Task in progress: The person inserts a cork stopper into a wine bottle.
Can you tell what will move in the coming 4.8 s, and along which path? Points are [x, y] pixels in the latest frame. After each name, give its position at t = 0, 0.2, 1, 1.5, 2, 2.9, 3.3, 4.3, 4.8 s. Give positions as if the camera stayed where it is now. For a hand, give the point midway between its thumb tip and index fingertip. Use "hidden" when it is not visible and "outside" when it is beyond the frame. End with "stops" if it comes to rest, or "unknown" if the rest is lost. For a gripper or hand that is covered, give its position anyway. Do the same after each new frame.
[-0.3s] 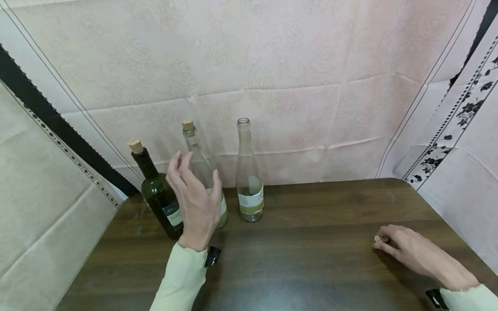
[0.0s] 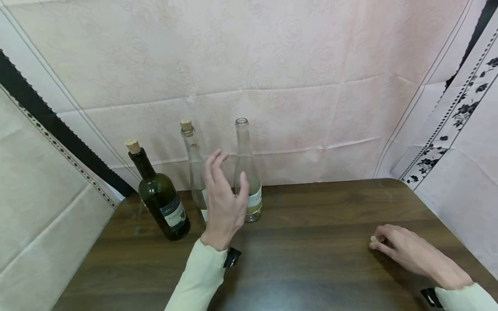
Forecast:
clear glass wine bottle: [246, 175] [246, 175] [247, 176] [247, 177] [249, 181] [253, 187] [255, 191] [267, 209] [274, 221]
tan cork stopper: [375, 241] [375, 240] [368, 233] [361, 226] [356, 218] [344, 205] [339, 200] [324, 178] [320, 174]
left hand: [232, 163] [240, 158] [245, 163] [246, 167] [249, 170] [252, 177] [255, 180] [267, 202] [275, 212]
right hand: [370, 245] [369, 246] [363, 237] [357, 230] [351, 223] [338, 210] [333, 205] [323, 181] [319, 172]

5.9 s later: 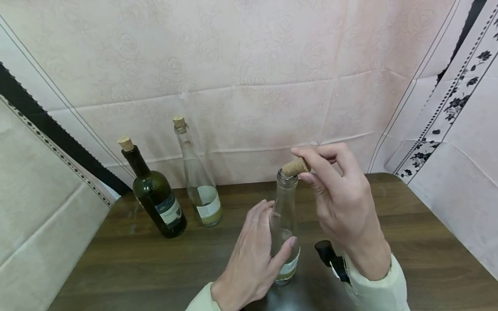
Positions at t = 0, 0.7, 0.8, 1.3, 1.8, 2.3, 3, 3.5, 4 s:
clear glass wine bottle: [285, 232] [285, 231] [284, 232] [284, 232] [283, 230] [273, 223] [261, 210] [256, 201] [252, 188]
tan cork stopper: [294, 168] [286, 171] [286, 171] [287, 171] [286, 167] [272, 159] [257, 147] [251, 138] [246, 129]
left hand: [284, 223] [285, 224] [285, 224] [285, 224] [283, 222] [274, 215] [262, 202] [256, 195] [252, 182]
right hand: [296, 161] [281, 162] [281, 163] [279, 170] [288, 166] [291, 176] [301, 186] [299, 193] [293, 203]

